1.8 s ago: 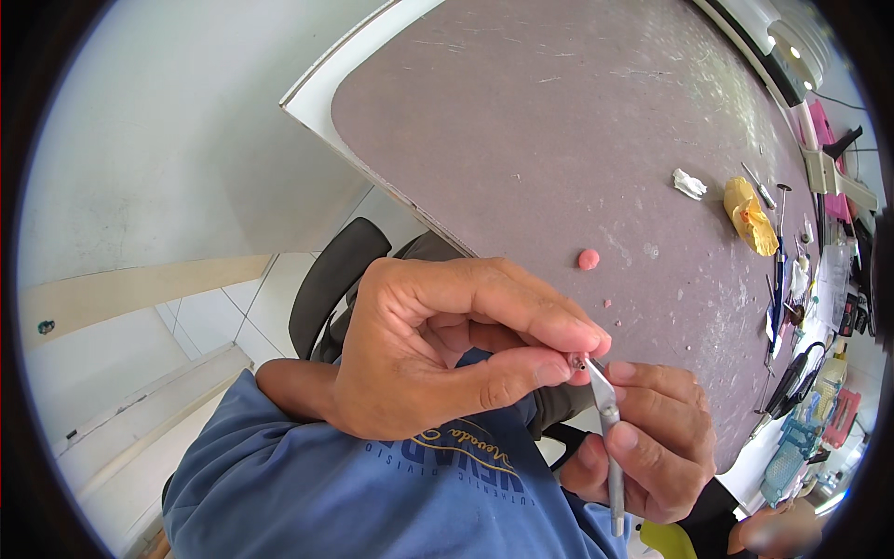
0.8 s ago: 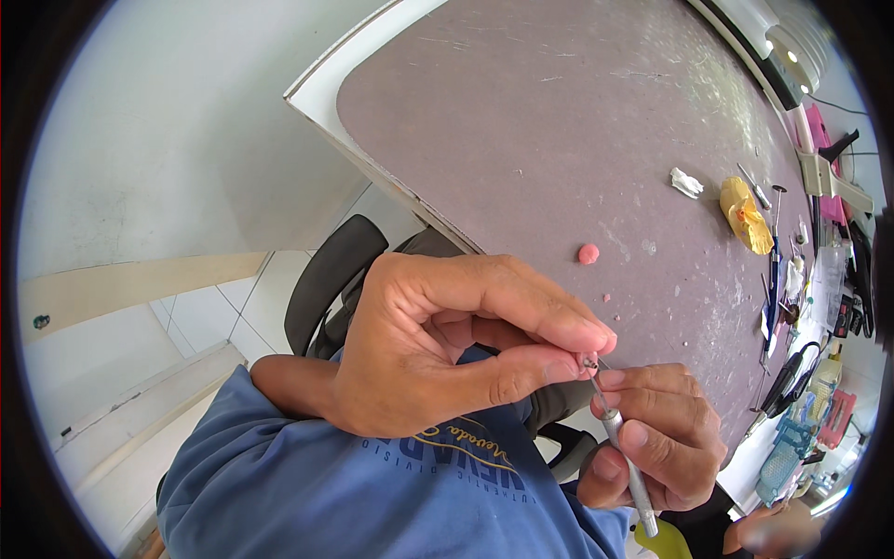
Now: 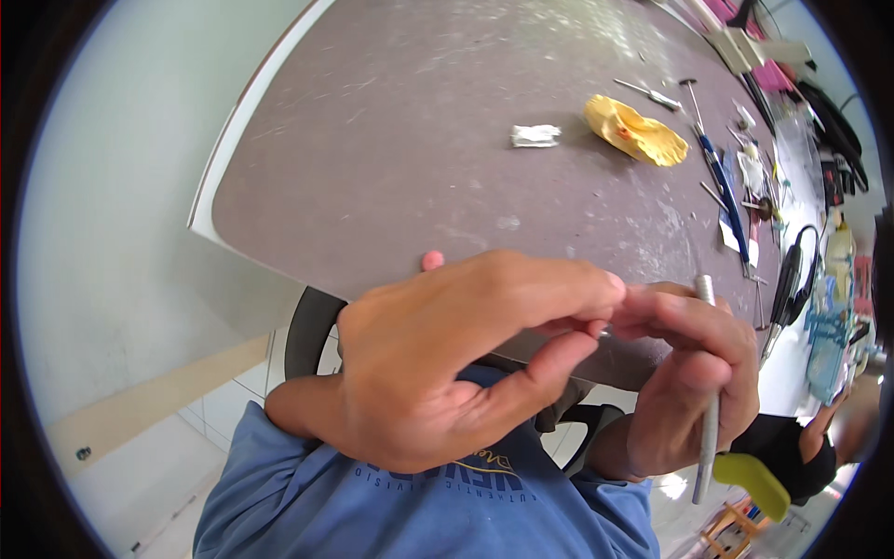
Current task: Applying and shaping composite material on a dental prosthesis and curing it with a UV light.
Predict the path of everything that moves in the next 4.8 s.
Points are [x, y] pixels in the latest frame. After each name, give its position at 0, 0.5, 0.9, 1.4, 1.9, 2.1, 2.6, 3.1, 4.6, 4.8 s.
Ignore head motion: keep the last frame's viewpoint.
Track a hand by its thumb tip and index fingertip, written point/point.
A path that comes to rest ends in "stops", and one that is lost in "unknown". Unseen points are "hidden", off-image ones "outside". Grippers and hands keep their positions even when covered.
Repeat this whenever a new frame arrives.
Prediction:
silver scalpel: [711, 370] [669, 369] [667, 370] [664, 369] [668, 370] [667, 369] [668, 369] [668, 375] [664, 371] [663, 370]
small metal abutment: [605, 333] hidden hidden hidden [594, 347] [591, 346] [592, 345] [596, 346] hidden hidden
left hand: [564, 327]/[586, 276] [564, 336]/[581, 322] [568, 342]/[584, 325] [563, 343]/[590, 329] [564, 347]/[582, 330] [567, 348]/[577, 324] [566, 349]/[574, 324] stops
right hand: [700, 372]/[668, 299] [598, 343]/[620, 317] [596, 347]/[621, 323] [588, 351]/[617, 327] [594, 351]/[621, 326] [593, 349]/[620, 323] [595, 349]/[620, 325] [592, 349]/[619, 323] [601, 336]/[619, 318] [603, 337]/[619, 323]

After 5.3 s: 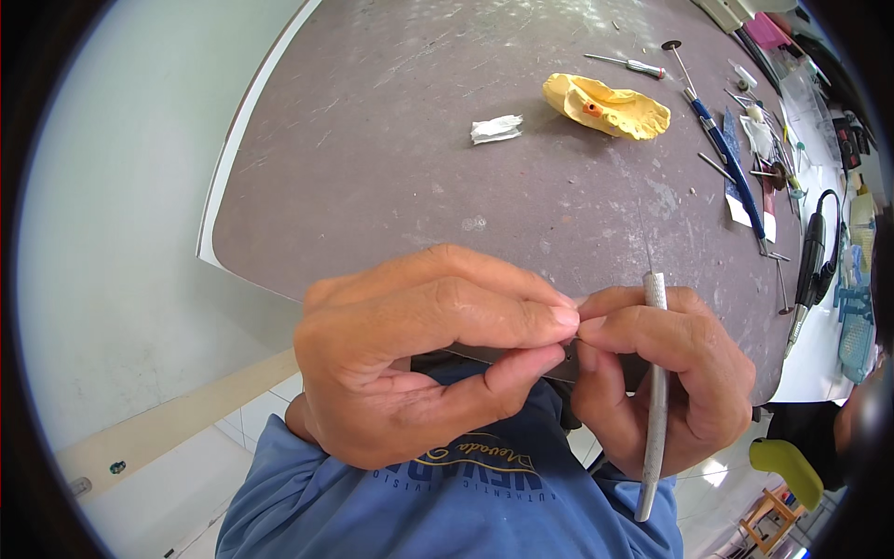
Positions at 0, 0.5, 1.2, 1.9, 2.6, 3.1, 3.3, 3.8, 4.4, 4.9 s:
small pink prosthesis piece: hidden [572, 332] [569, 331] [569, 340] [568, 349] [571, 347] [571, 347] hidden hidden hidden
small metal abutment: hidden [583, 334] [575, 330] [567, 347] [572, 355] [576, 353] [576, 353] [580, 351] [579, 346] [577, 344]
left hand: [544, 345]/[548, 317] [545, 337]/[553, 257] [559, 352]/[538, 253] [548, 347]/[531, 318] [547, 359]/[536, 339] [548, 358]/[535, 329] [549, 358]/[538, 332] unknown
right hand: [593, 335]/[603, 320] [592, 330]/[605, 315] [587, 321]/[607, 299] [573, 338]/[601, 311] [567, 347]/[603, 324] [581, 350]/[600, 327] stops

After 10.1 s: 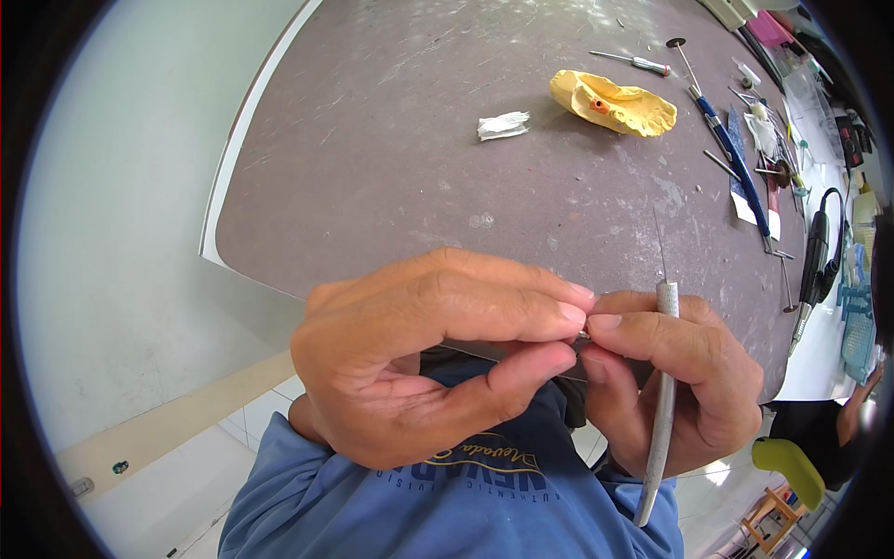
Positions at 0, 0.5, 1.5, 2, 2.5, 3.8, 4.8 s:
silver scalpel: [668, 380] [669, 379] [739, 338] [684, 250] [774, 285] [687, 233] [687, 233]
small pink prosthesis piece: hidden hidden [566, 320] [541, 306] [541, 311] [543, 344] [576, 389]
small metal abutment: [584, 333] [615, 310] [669, 268] [647, 240] [624, 214] stops
left hand: [562, 360]/[554, 310] [558, 359]/[557, 316] [547, 321]/[539, 291] [527, 305]/[507, 271] [520, 308]/[508, 275] [532, 374]/[524, 317] [566, 436]/[572, 356]
right hand: [589, 338]/[610, 311] [597, 336]/[611, 319] [693, 275]/[702, 271] [660, 205]/[669, 198] [719, 206]/[736, 192] [543, 341]/[558, 328] [557, 382]/[611, 347]

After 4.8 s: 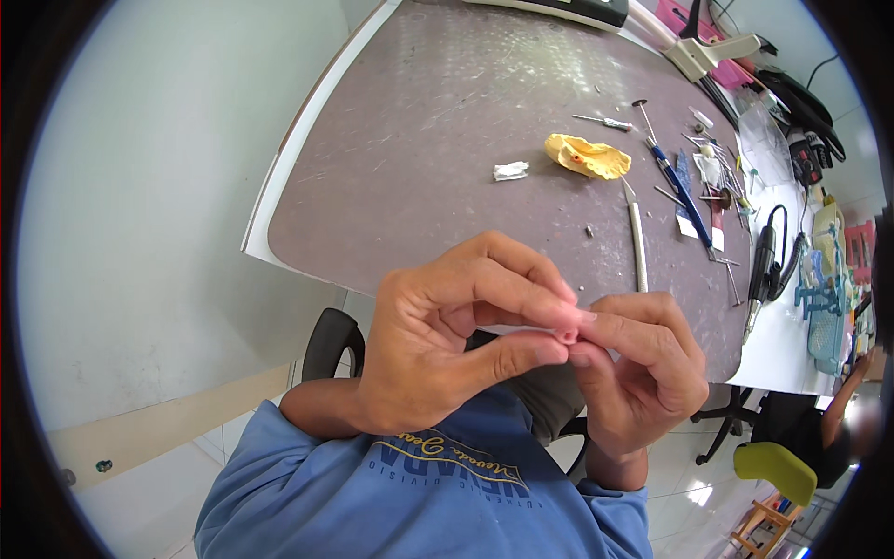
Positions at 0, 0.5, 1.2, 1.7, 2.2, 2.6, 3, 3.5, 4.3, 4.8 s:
small pink prosthesis piece: [566, 335] [723, 340] [627, 310] hidden hidden hidden hidden hidden hidden hidden
yellow dental model: [587, 157] [587, 157] [604, 143] [496, 69] [513, 42] stops
left hand: [564, 363]/[562, 305] [350, 150]/[354, 159] [557, 165]/[585, 134] [476, 128]/[480, 91] [432, 130]/[405, 64] [366, 174]/[338, 115] [369, 174]/[345, 120] [367, 176]/[353, 121] [356, 170]/[348, 120] [356, 168]/[349, 121]
right hand: [551, 344]/[586, 306] [720, 340]/[734, 335] [631, 316]/[647, 306] unknown

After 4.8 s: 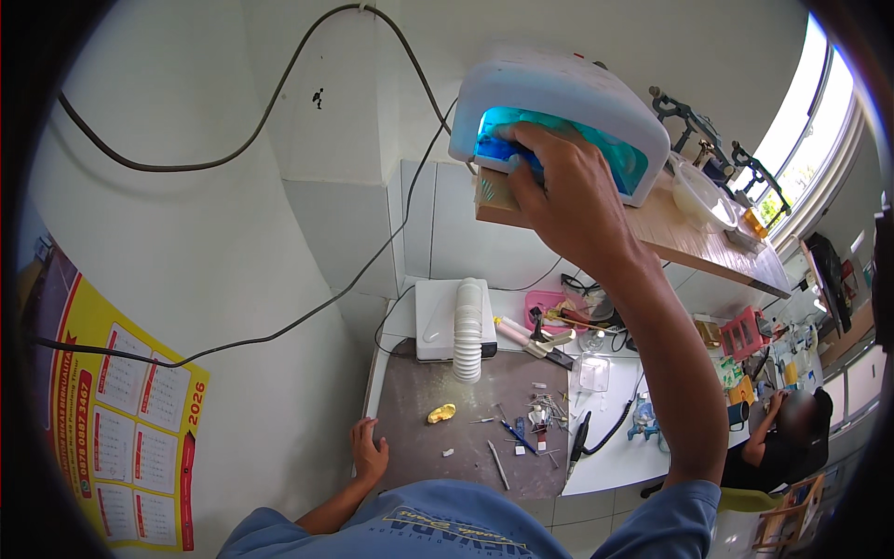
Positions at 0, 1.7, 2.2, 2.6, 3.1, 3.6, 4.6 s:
silver scalpel: [499, 465] [499, 465] [499, 465] [499, 465] [499, 465] [501, 461] [558, 411]
yellow dental model: [441, 414] [441, 414] [441, 414] [441, 414] [441, 414] [459, 391] [474, 391]
left hand: [383, 441]/[376, 422] [380, 441]/[374, 423] [393, 502]/[400, 497] [376, 523]/[380, 524] [355, 468]/[348, 461] [476, 402]/[480, 397] [527, 412]/[522, 413]

